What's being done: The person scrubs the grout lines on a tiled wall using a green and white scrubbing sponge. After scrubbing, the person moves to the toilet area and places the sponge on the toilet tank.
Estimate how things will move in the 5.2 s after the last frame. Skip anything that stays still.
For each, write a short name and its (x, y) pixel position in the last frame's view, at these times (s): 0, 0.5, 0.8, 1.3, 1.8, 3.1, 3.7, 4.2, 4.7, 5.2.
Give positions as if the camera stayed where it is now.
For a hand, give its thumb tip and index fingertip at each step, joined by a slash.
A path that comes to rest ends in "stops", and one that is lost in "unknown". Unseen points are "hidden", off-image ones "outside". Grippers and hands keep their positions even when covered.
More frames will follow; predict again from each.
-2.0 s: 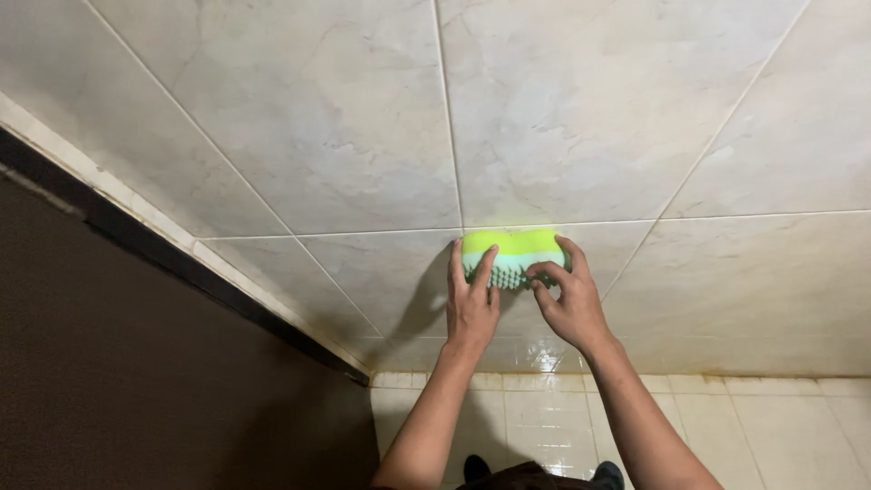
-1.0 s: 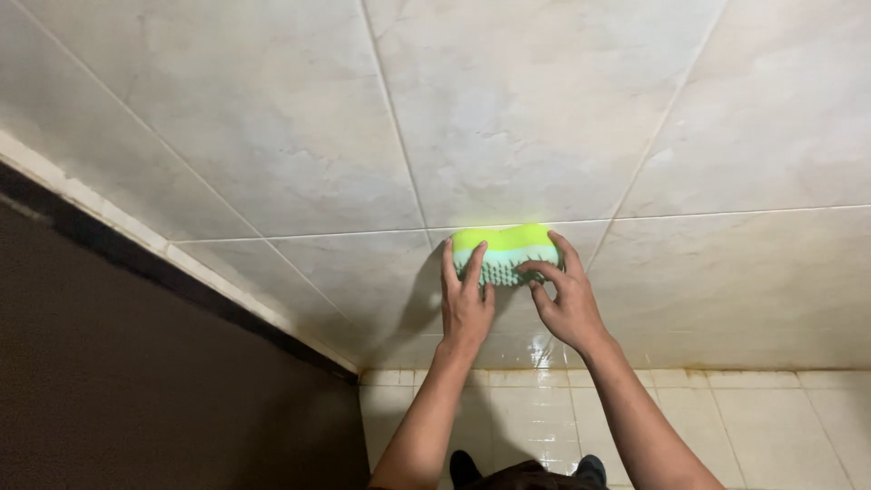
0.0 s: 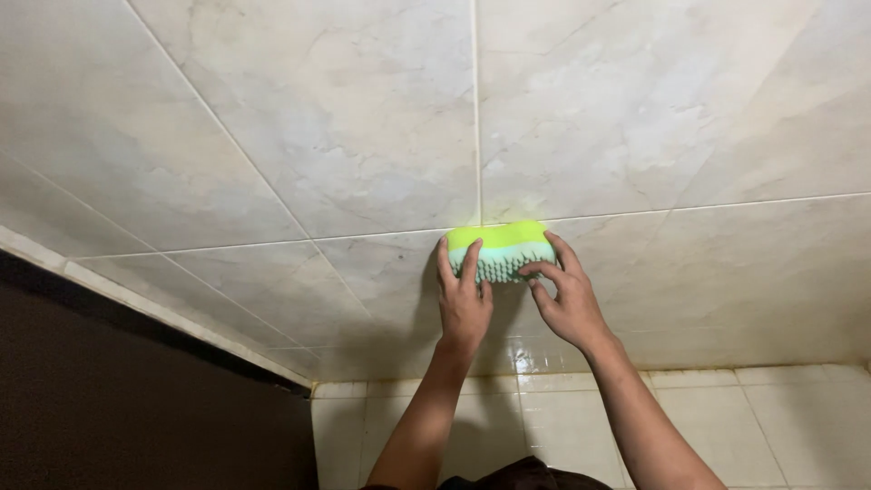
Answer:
green and white scrubbing sponge: (499, 250) (512, 252) (500, 253) (462, 256) (451, 257) (450, 257) (481, 253) (504, 252) (505, 252) (471, 254)
left hand: (485, 282)/(478, 240) (496, 283)/(493, 241) (483, 283)/(479, 242) (447, 286)/(441, 244) (437, 290)/(429, 246) (438, 288)/(430, 247) (471, 285)/(461, 243) (491, 284)/(485, 243) (491, 285)/(485, 243) (458, 285)/(451, 244)
right hand: (534, 283)/(524, 271) (545, 284)/(536, 266) (530, 283)/(521, 266) (489, 281)/(483, 269) (489, 281)/(476, 273) (482, 283)/(471, 271) (516, 281)/(500, 254) (535, 285)/(524, 252) (530, 282)/(524, 250) (492, 283)/(483, 255)

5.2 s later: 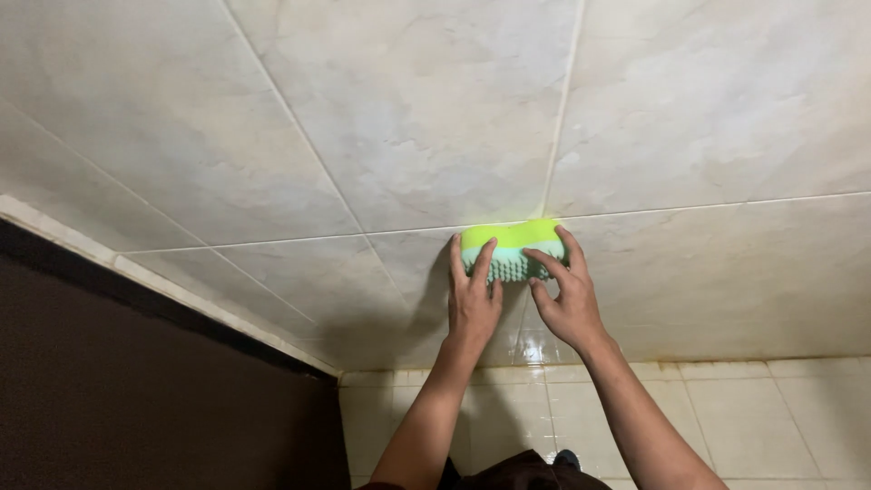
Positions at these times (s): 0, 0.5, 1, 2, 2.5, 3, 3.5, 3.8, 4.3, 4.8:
green and white scrubbing sponge: (513, 249) (494, 253) (485, 254) (474, 257) (486, 256) (519, 257) (563, 256) (589, 257) (621, 263) (618, 265)
left hand: (497, 281)/(493, 238) (478, 286)/(475, 244) (471, 290)/(469, 247) (465, 286)/(450, 244) (475, 284)/(464, 245) (507, 286)/(495, 245) (548, 284)/(540, 243) (572, 284)/(566, 242) (602, 289)/(597, 246) (598, 291)/(594, 249)
right hand: (535, 280)/(526, 251) (510, 283)/(502, 261) (504, 284)/(496, 263) (493, 291)/(491, 255) (508, 293)/(508, 255) (541, 294)/(541, 255) (585, 294)/(590, 253) (611, 296)/(617, 254) (640, 301)/(650, 260) (639, 304)/(647, 262)

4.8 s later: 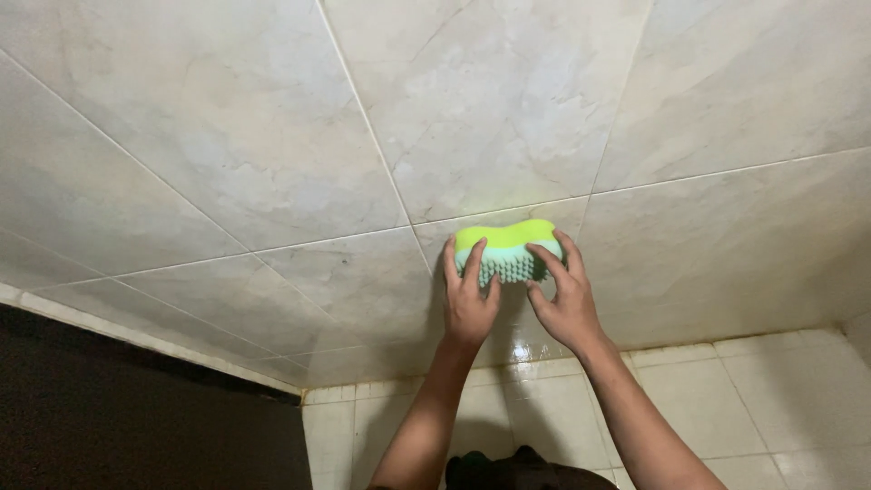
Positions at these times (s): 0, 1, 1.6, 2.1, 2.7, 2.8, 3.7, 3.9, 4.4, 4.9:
green and white scrubbing sponge: (508, 250) (464, 253) (432, 258) (437, 254) (458, 252) (472, 248) (544, 233) (538, 234) (499, 242) (454, 253)
left hand: (496, 278)/(483, 239) (456, 281)/(440, 243) (426, 283)/(405, 248) (429, 281)/(409, 246) (448, 276)/(428, 242) (463, 274)/(445, 238) (531, 256)/(516, 221) (526, 259)/(512, 224) (489, 266)/(472, 231) (443, 279)/(427, 242)
right hand: (532, 284)/(531, 245) (491, 286)/(486, 246) (461, 290)/(453, 252) (457, 280)/(460, 240) (487, 284)/(490, 238) (496, 281)/(503, 235) (564, 261)/(576, 215) (558, 262)/(568, 218) (519, 267)/(524, 225) (473, 277)/(477, 236)

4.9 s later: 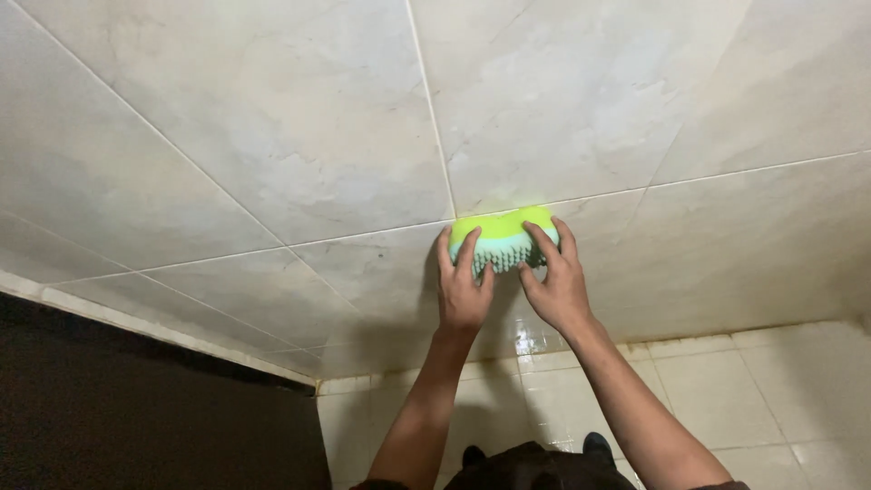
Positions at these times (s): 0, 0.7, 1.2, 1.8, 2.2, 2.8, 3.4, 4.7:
green and white scrubbing sponge: (504, 240) (480, 247) (497, 243) (541, 233) (563, 231) (570, 231) (526, 238) (463, 250)
left hand: (490, 266)/(477, 228) (466, 272)/(452, 235) (484, 267)/(469, 230) (526, 257)/(514, 219) (546, 255)/(535, 219) (557, 257)/(546, 221) (513, 262)/(502, 226) (451, 274)/(435, 239)
right hand: (522, 265)/(529, 222) (500, 276)/(503, 232) (521, 273)/(524, 226) (564, 261)/(571, 217) (588, 261)/(591, 216) (599, 258)/(628, 200) (550, 267)/(555, 221) (486, 282)/(486, 236)

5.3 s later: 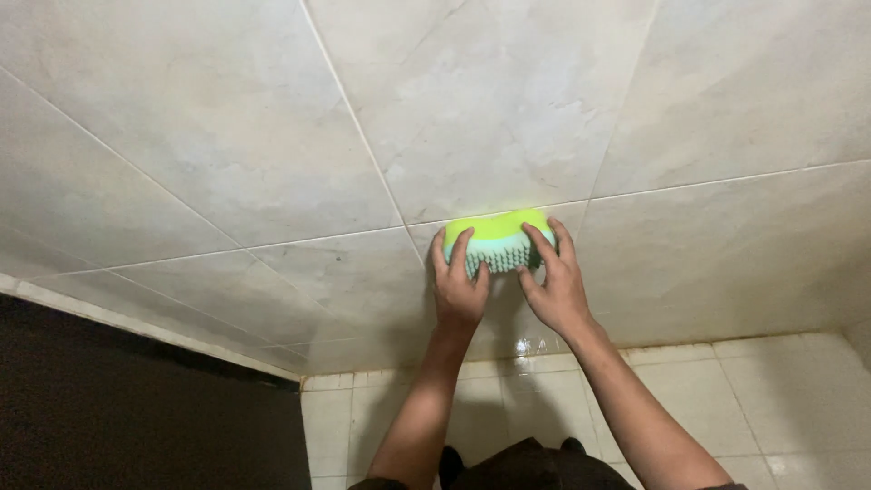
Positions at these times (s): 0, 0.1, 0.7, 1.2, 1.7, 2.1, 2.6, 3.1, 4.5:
green and white scrubbing sponge: (498, 241) (504, 239) (538, 236) (519, 236) (452, 247) (404, 256) (411, 244) (457, 227) (370, 249)
left hand: (483, 265)/(469, 229) (490, 263)/(476, 227) (524, 260)/(512, 226) (504, 260)/(489, 225) (441, 271)/(421, 238) (395, 278)/(371, 245) (398, 270)/(374, 240) (455, 267)/(427, 221) (359, 283)/(335, 242)
right hand: (522, 269)/(526, 223) (529, 266)/(534, 222) (568, 261)/(577, 217) (547, 255)/(556, 216) (482, 265)/(486, 226) (438, 274)/(435, 236) (445, 268)/(442, 229) (476, 260)/(481, 214) (395, 279)/(385, 237)

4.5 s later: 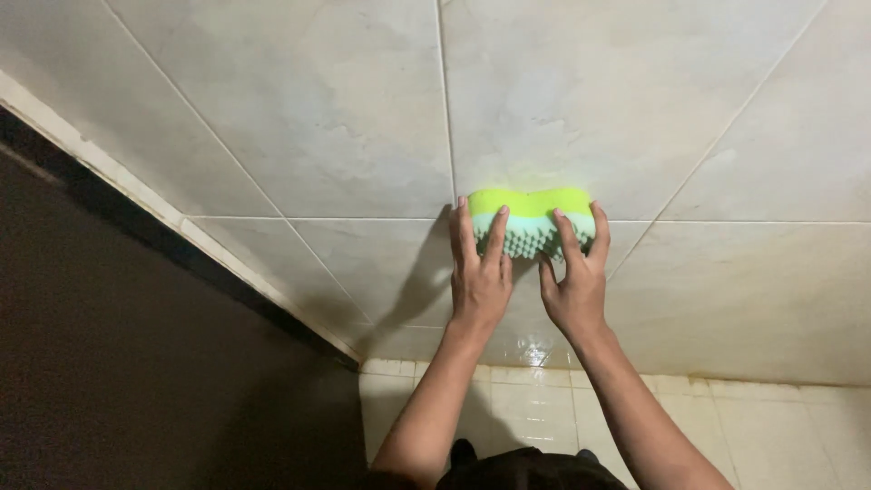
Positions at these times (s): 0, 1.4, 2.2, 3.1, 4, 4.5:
green and white scrubbing sponge: (531, 222) (546, 237) (603, 247) (557, 243) (527, 252) (513, 252)
left hand: (504, 256)/(505, 208) (527, 271)/(518, 223) (580, 281)/(581, 233) (531, 273)/(533, 229) (501, 283)/(504, 240) (486, 274)/(478, 235)
right hand: (545, 259)/(556, 211) (566, 263)/(567, 230) (620, 273)/(628, 240) (575, 265)/(581, 235) (548, 275)/(551, 244) (536, 271)/(538, 242)

